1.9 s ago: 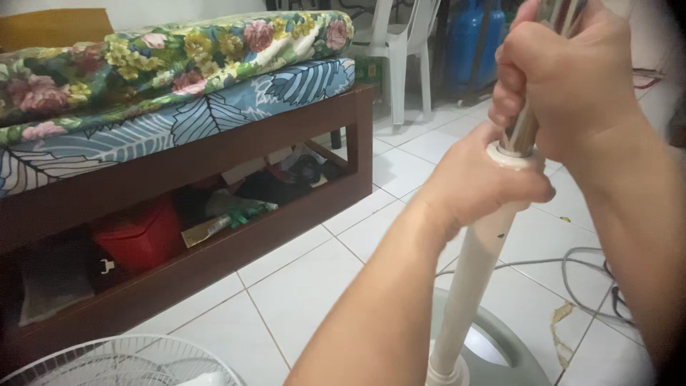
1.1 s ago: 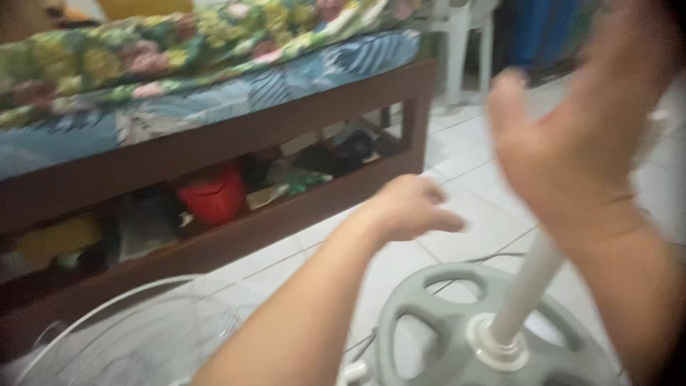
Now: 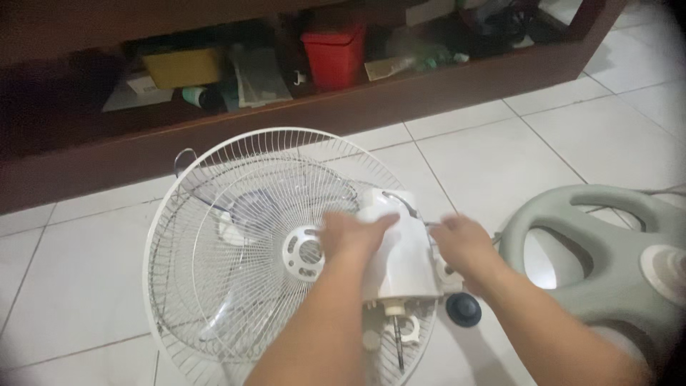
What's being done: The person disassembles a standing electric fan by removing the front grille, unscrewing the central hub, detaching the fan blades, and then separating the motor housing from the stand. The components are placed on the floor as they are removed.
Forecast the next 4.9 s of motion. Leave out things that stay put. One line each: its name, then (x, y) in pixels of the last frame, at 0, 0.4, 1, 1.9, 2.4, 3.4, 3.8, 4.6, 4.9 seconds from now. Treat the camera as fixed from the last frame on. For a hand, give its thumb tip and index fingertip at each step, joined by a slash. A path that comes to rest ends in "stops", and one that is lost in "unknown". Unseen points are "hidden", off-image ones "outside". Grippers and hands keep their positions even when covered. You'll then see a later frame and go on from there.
white fan motor housing: (399, 252) (390, 247) (382, 239) (388, 241) (460, 181) hidden hidden hidden hidden
fan stand with chrome pole and ribbed collar: (670, 270) (670, 270) (670, 270) (670, 270) (670, 270) (670, 270) (670, 270) outside outside
left hand: (393, 221)/(338, 226) (402, 247)/(371, 253) (399, 248)/(366, 248) (396, 247)/(366, 244) (450, 226)/(377, 182) outside unknown
right hand: (431, 226)/(436, 223) (436, 280)/(441, 278) (350, 345)/(351, 325) (464, 287)/(458, 294) (456, 278)/(447, 272) outside unknown

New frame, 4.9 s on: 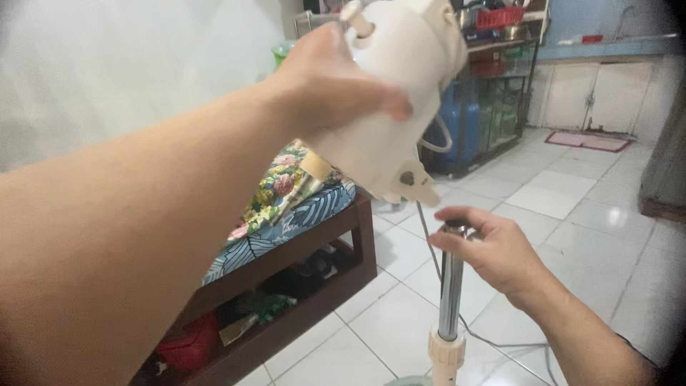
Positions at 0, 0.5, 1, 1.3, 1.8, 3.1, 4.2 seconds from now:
white fan motor housing: (388, 94) (430, 83) (490, 84) (513, 74) (549, 75) (536, 109) (476, 70)
fan stand with chrome pole and ribbed collar: (447, 350) outside outside outside outside (439, 378) (456, 314)
left hand: (399, 113)/(366, 77) (437, 111)/(393, 82) (505, 114)/(442, 84) (520, 116)/(461, 81) (545, 125)/(497, 80) (536, 154)/(486, 92) (482, 210)/(481, 185)
right hand: (432, 238)/(438, 224) (443, 296)/(445, 281) (449, 318)/(453, 307) (446, 312)/(447, 305) (447, 316)/(450, 315) (436, 284)/(436, 262) (473, 182)/(449, 188)

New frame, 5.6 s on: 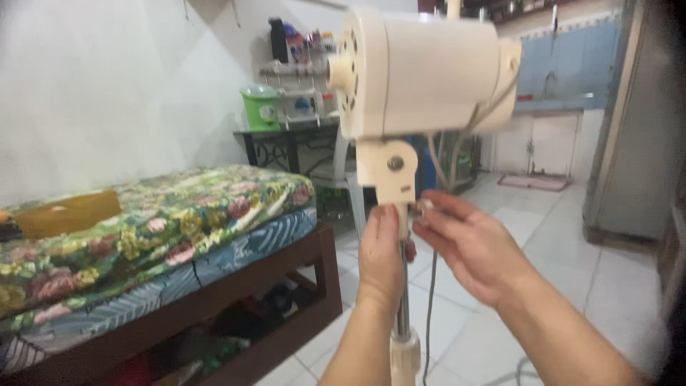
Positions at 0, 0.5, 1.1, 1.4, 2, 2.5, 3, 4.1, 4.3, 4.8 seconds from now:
white fan motor housing: (423, 75) (425, 79) (425, 76) (423, 76) (418, 77) (422, 79) (406, 84) (405, 82) (409, 84) (417, 83)
small white screw knob: (423, 207) (425, 209) (425, 209) (424, 219) (421, 210) (421, 218) (410, 210) (415, 217) (418, 213) (423, 216)
right hand: (434, 212)/(423, 200) (436, 210)/(428, 200) (433, 209)/(424, 204) (430, 203)/(423, 222) (426, 213)/(416, 201) (423, 205)/(417, 204) (418, 213)/(407, 200) (421, 201)/(408, 207) (420, 210)/(412, 212) (431, 195)/(415, 209)

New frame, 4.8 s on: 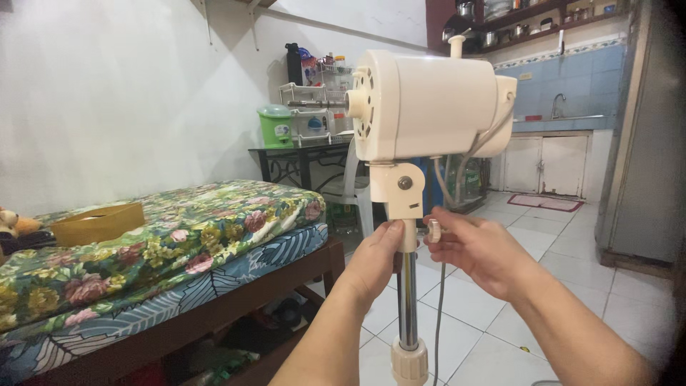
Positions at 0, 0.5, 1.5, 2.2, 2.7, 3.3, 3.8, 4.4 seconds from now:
white fan motor housing: (429, 108) (432, 110) (417, 105) (396, 108) stops
small white screw knob: (433, 231) (434, 231) (423, 233) (387, 242) (390, 238) stops
fan stand with chrome pole and ribbed collar: (409, 361) (410, 359) (413, 364) (376, 362) stops
left hand: (396, 224)/(412, 228) (398, 224)/(412, 229) (376, 221)/(398, 233) (348, 220)/(379, 237) stops
right hand: (441, 211)/(425, 224) (434, 212)/(427, 218) (410, 243)/(413, 223) (386, 256)/(391, 231) (389, 253)/(394, 229) (389, 250)/(393, 226) stops

